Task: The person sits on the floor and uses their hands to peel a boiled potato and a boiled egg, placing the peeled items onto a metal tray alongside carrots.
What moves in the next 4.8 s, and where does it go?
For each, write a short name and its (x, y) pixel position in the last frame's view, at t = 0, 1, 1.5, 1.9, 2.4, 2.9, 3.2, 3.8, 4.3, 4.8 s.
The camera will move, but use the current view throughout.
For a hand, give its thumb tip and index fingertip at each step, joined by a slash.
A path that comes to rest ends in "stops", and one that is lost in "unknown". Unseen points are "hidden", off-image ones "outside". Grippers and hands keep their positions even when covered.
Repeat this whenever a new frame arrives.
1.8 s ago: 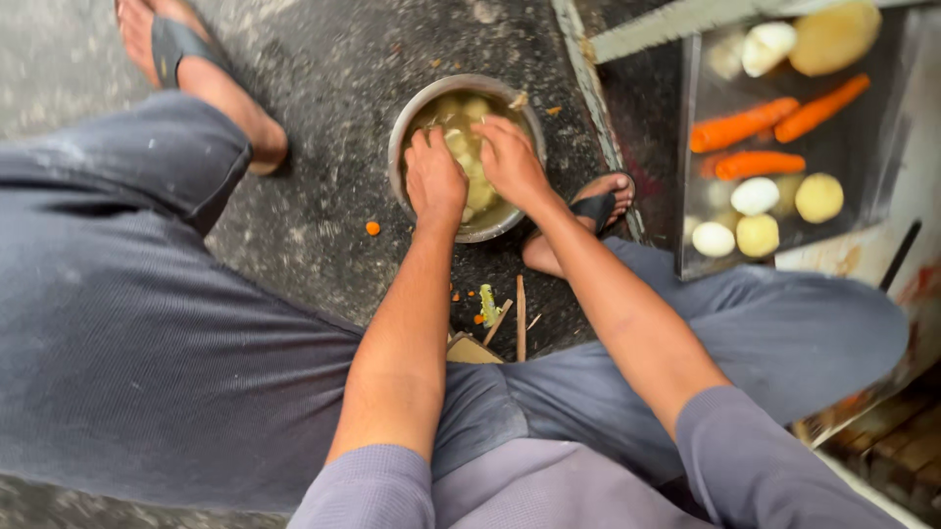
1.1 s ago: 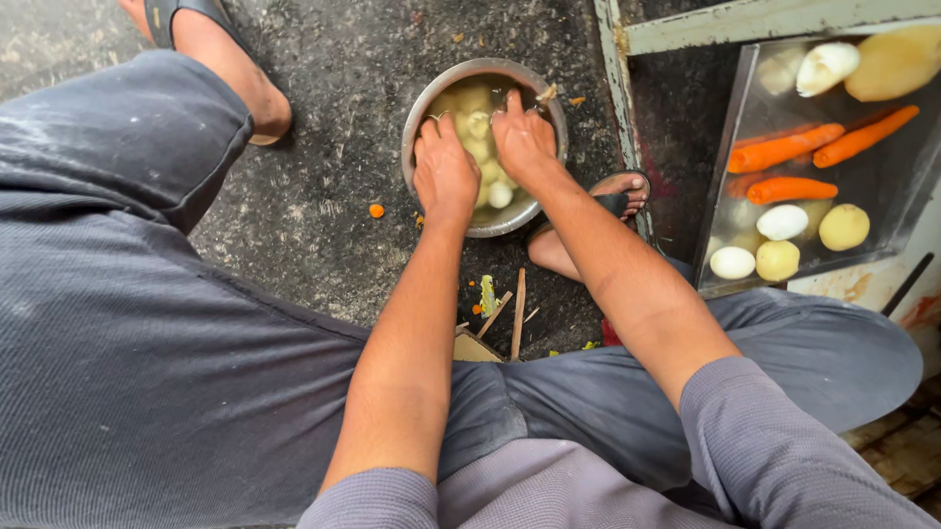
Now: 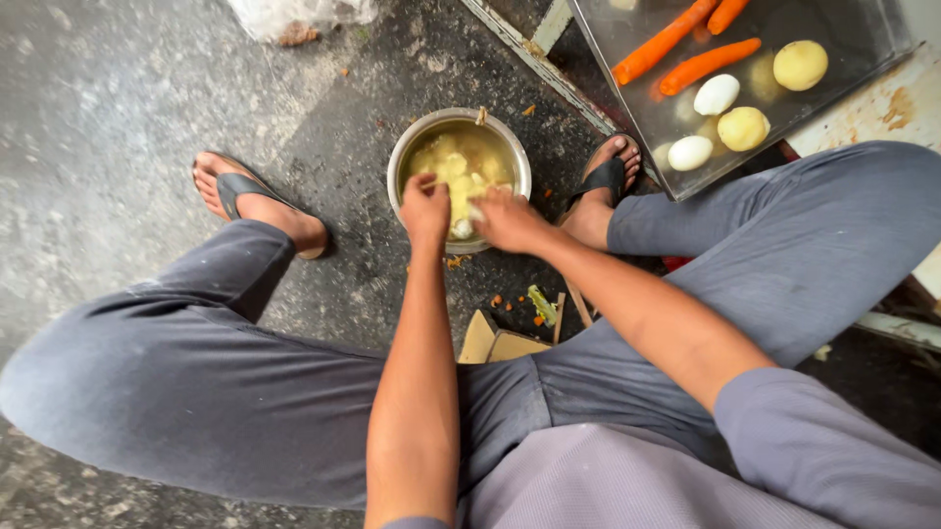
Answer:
white boiled egg: (476, 213) (488, 169) (484, 160) (478, 165) (484, 162) (485, 163) (482, 159) (478, 150) stops
left hand: (441, 183)/(429, 174) (504, 186)/(478, 148) (500, 178)/(478, 148) (489, 178)/(477, 146) (486, 169)/(474, 147) (481, 167)/(481, 145) (499, 178)/(476, 128) (487, 161)/(471, 130) (488, 164)/(466, 139) (483, 158)/(474, 134)
right hand: (473, 222)/(469, 198) (504, 149)/(492, 149) (507, 140)/(492, 139) (500, 156)/(479, 136) (506, 155)/(484, 140) (507, 159)/(487, 139) (499, 151)/(483, 132) (505, 151)/(496, 133) stops

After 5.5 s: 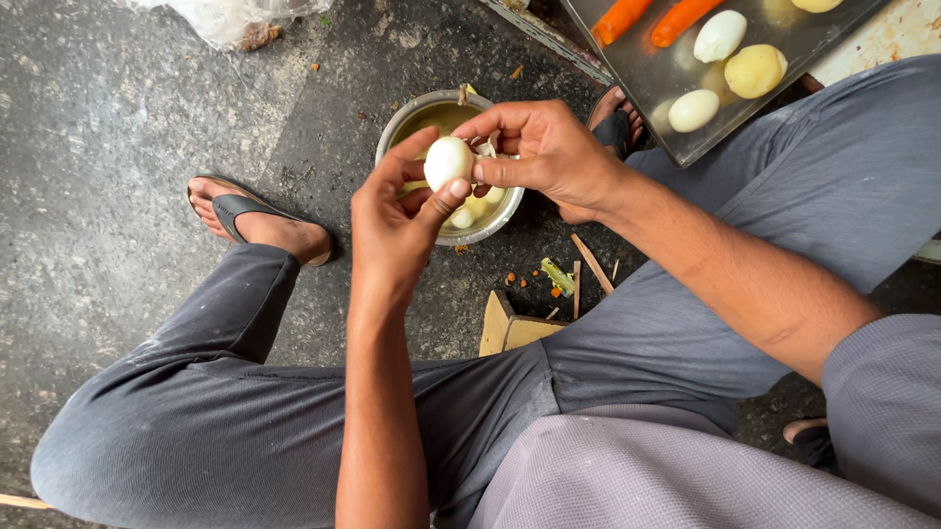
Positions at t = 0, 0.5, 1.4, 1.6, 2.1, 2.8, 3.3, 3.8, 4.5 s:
white boiled egg: (448, 163) (451, 158) (445, 178) (451, 174) (436, 190) (456, 197) (432, 197) (563, 106) (682, 93)
broken eggshell: (487, 147) (497, 140) (490, 175) (494, 172) (487, 143) (472, 171) hidden hidden hidden
left hand: (464, 184)/(433, 133) (452, 169)/(448, 138) (423, 152)/(447, 146) (425, 151)/(450, 145) (454, 173)/(449, 178) (463, 195)/(451, 189) (421, 175)/(431, 171) (592, 107)/(563, 76) (430, 218)/(414, 206)
right hand: (480, 170)/(456, 139) (479, 153)/(462, 131) (458, 207)/(449, 155) (459, 202)/(458, 158) (470, 161)/(474, 123) (487, 189)/(465, 160) (475, 216)/(451, 192) (462, 186)/(459, 171) (484, 207)/(470, 201)

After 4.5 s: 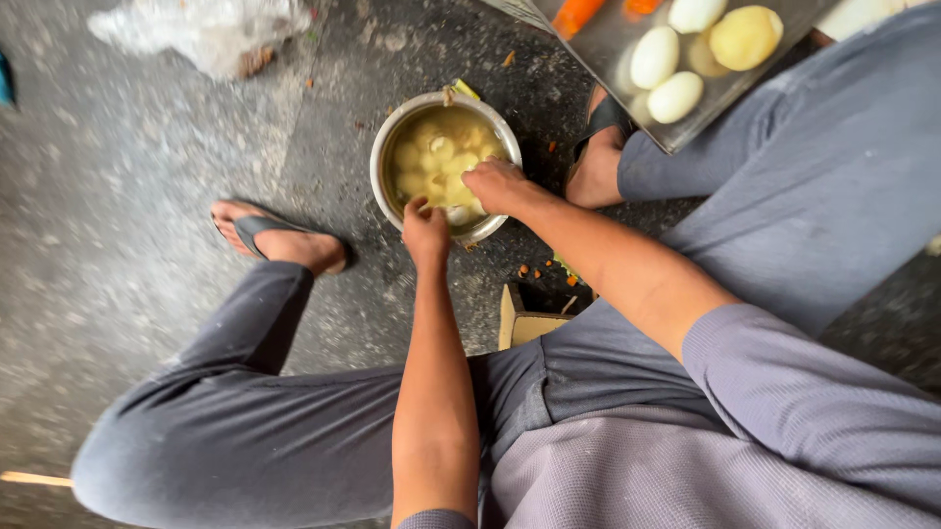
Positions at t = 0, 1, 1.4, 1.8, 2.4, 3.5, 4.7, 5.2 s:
white boiled egg: (459, 215) (457, 186) (465, 184) (448, 172) (453, 192) (447, 182) (448, 163) (435, 176)
left hand: (435, 209)/(420, 199) (445, 204)/(427, 193) (446, 193)/(430, 176) (424, 159)/(442, 149) (464, 200)/(437, 176) (474, 188)/(426, 172) (422, 170)/(444, 147) (456, 169)/(455, 157)
right hand: (487, 194)/(473, 189) (460, 196)/(442, 168) (461, 194)/(451, 177) (430, 165)/(438, 161) (466, 173)/(456, 169) (458, 169)/(457, 153) (468, 158)/(463, 134) (457, 176)/(448, 146)

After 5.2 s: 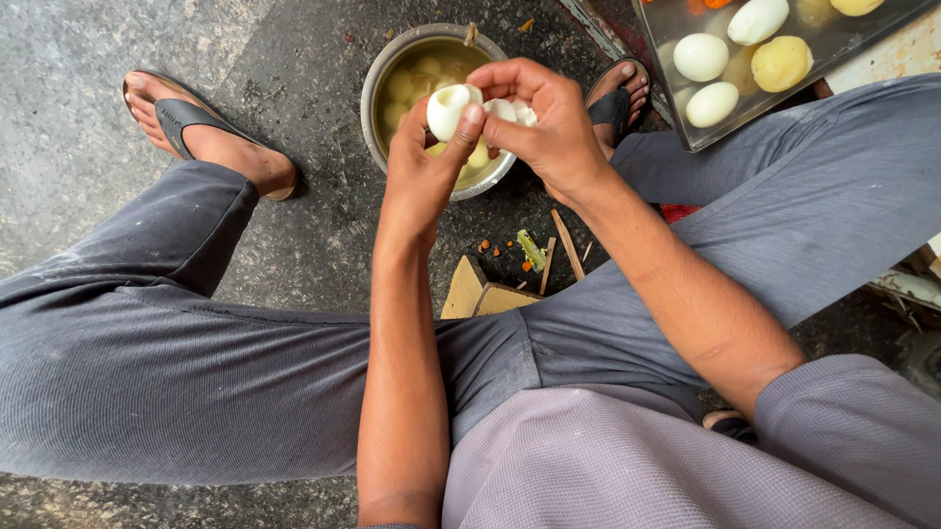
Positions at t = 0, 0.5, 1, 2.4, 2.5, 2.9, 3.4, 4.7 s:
white boiled egg: (453, 112) (437, 105) (415, 137) (684, 34) stops
white boiled egg: hidden hidden hidden (471, 118) (471, 118) (471, 118) (471, 118) (427, 149)
left hand: (480, 110)/(472, 98) (430, 97)/(439, 76) (369, 98)/(411, 76) (426, 162)/(404, 132) (444, 172)/(425, 140) (428, 165)/(414, 135) (425, 169)/(408, 132) (417, 149)/(403, 132)
right hand: (478, 119)/(474, 82) (519, 80)/(510, 65) (477, 116)/(464, 105) (475, 159)/(472, 150) (478, 166)/(473, 156) (502, 168)/(493, 160) (480, 172)/(465, 154) (477, 167)/(470, 158)

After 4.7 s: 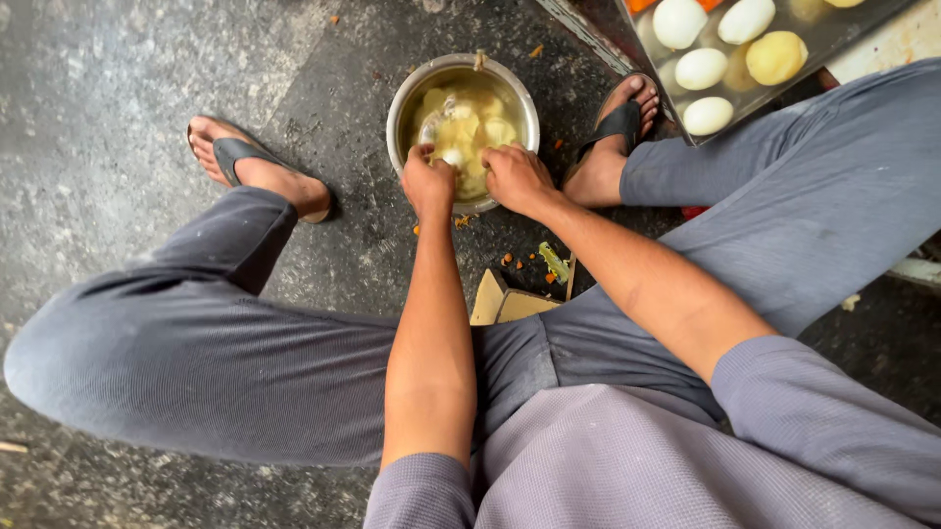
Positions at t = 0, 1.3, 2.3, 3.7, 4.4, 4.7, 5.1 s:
white boiled egg: (448, 159) (427, 152) (459, 120) (455, 105) (460, 112) (465, 115) (471, 115)
left hand: (439, 159)/(427, 145) (425, 151)/(414, 143) (462, 122)/(464, 115) (457, 97)/(459, 101) (462, 108)/(457, 94) (469, 111)/(463, 94) (473, 112)/(467, 91)
right hand: (495, 173)/(488, 165) (470, 156)/(444, 133) (474, 141)/(461, 110) (478, 107)/(471, 91) (479, 112)/(470, 94) (481, 115)/(476, 96) (494, 103)/(485, 88)

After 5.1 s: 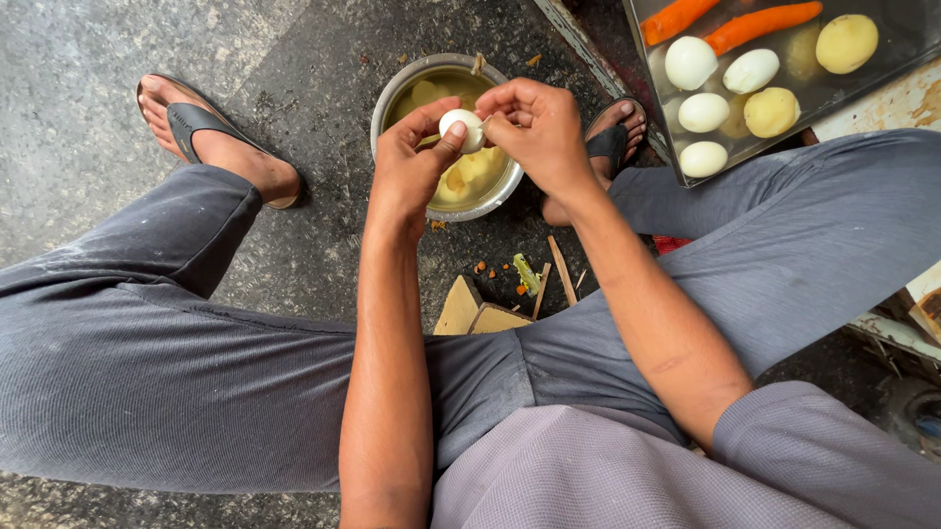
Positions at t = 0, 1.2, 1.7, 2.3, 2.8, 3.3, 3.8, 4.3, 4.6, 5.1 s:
white boiled egg: (460, 129) (462, 123) (461, 122) (464, 119) (465, 114) (476, 113) (479, 123) (473, 118) (474, 113) (465, 101)
left hand: (463, 127)/(458, 103) (461, 124)/(450, 103) (461, 123)/(446, 104) (466, 126)/(451, 109) (461, 122)/(447, 109) (482, 129)/(456, 118) (483, 138)/(466, 100) (470, 128)/(464, 96) stops
right hand: (485, 120)/(477, 103) (483, 113)/(487, 100) (478, 120)/(486, 113) (484, 116)/(491, 108) (495, 103)/(487, 97) (497, 112)/(486, 94) (486, 126)/(478, 99) (491, 122)/(478, 92) (491, 113)/(479, 82) (487, 109)/(487, 99)

